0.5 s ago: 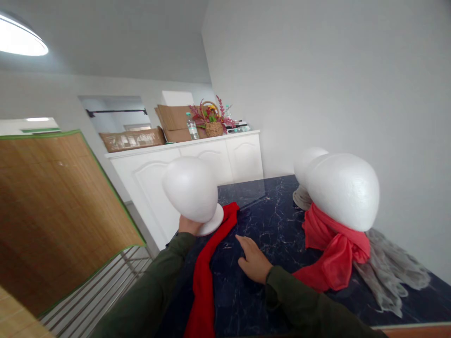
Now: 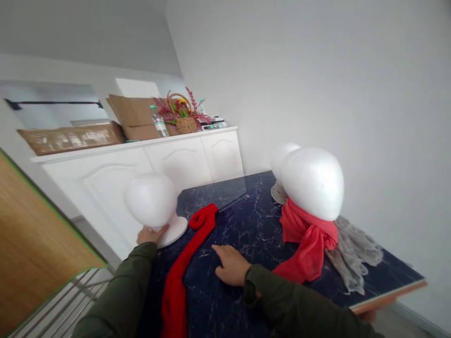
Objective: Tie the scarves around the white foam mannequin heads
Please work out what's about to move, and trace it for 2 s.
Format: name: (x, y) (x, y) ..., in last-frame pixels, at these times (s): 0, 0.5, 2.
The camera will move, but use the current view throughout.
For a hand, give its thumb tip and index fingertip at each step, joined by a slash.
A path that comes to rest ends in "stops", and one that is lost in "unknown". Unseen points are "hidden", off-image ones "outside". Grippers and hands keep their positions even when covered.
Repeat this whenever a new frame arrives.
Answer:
coral pink scarf: (310, 237) (310, 237) (267, 272)
white foam mannequin head: (314, 186) (314, 186) (278, 215)
left hand: (167, 228)/(153, 223) (172, 252)/(154, 245) (272, 282)/(274, 265)
right hand: (219, 270)/(212, 247) (290, 252)/(289, 240) (283, 275)/(274, 264)

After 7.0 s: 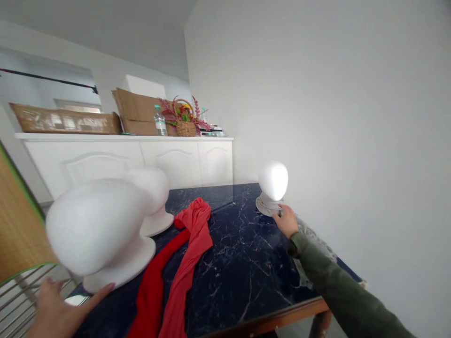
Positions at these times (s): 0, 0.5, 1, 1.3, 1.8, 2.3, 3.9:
gray scarf: (300, 230) (284, 227) (267, 224) (261, 252) (249, 256) (262, 276) (261, 289)
white foam mannequin head: (273, 185) (269, 193) (264, 203) (258, 229) (249, 218) (247, 228) (250, 232)

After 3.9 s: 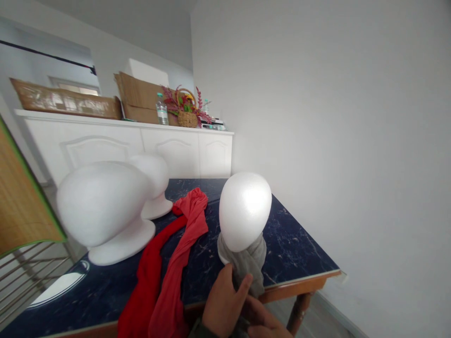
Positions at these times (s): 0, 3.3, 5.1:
gray scarf: (248, 268) (186, 231) (184, 246)
white foam mannequin head: (244, 216) (244, 216) (26, 279)
left hand: (243, 276)/(236, 267) (204, 250)/(206, 226) (84, 320)/(73, 306)

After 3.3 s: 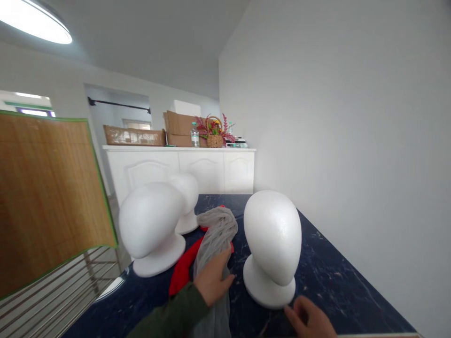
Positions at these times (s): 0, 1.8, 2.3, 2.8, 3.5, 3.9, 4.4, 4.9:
gray scarf: (214, 249) (212, 265) stops
white foam mannequin head: (272, 244) (96, 280) (93, 282) (108, 258) stops
left hand: (232, 273)/(233, 246) (128, 330)/(121, 313) (140, 323)/(113, 318) unknown

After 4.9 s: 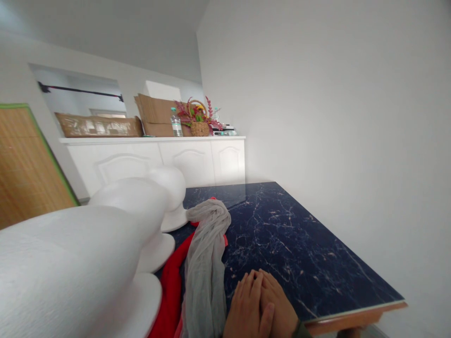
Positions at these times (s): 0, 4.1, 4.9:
white foam mannequin head: (70, 275) (262, 192) (272, 226)
left hand: (264, 306)/(260, 276) (268, 224)/(261, 206) unknown
right hand: (255, 301)/(245, 280) (263, 219)/(270, 205) (271, 265)/(277, 240)

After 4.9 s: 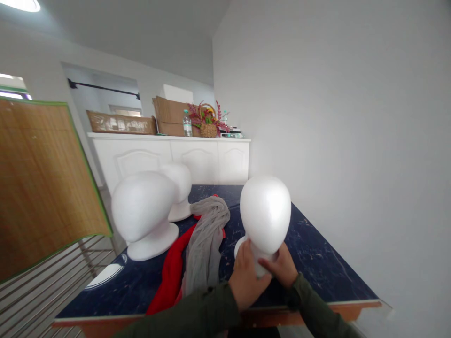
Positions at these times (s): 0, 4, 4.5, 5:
gray scarf: (205, 242) (245, 174) (244, 184) (231, 184)
white foam mannequin head: (264, 223) (261, 234) stops

